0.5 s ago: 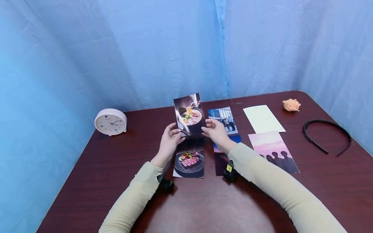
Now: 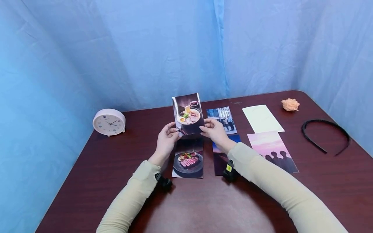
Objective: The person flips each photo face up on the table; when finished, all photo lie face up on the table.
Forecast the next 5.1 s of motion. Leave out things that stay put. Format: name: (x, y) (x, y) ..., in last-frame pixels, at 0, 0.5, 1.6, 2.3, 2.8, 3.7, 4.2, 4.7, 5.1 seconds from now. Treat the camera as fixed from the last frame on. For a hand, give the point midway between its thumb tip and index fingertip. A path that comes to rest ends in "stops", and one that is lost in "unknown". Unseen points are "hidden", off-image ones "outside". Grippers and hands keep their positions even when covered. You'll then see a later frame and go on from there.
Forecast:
ramen bowl photo: (188, 115) (186, 114) (189, 119) stops
left hand: (180, 128) (178, 126) (181, 128) (181, 130) (181, 132) (176, 128) (182, 127) (195, 127) (204, 124)
right hand: (204, 123) (204, 121) (204, 125) (204, 128) (204, 129) (212, 129) (228, 131) (248, 125) (261, 122)

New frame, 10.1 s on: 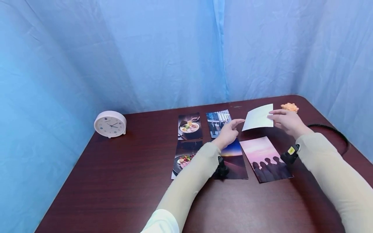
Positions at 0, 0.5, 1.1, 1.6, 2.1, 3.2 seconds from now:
family portrait photo with white back: (258, 117) (256, 117) (250, 117) (248, 120) (244, 118) hidden
left hand: (243, 126) (248, 122) (238, 111) (232, 109) (226, 113) unknown
right hand: (267, 115) (269, 112) (270, 109) (261, 121) (258, 120) unknown

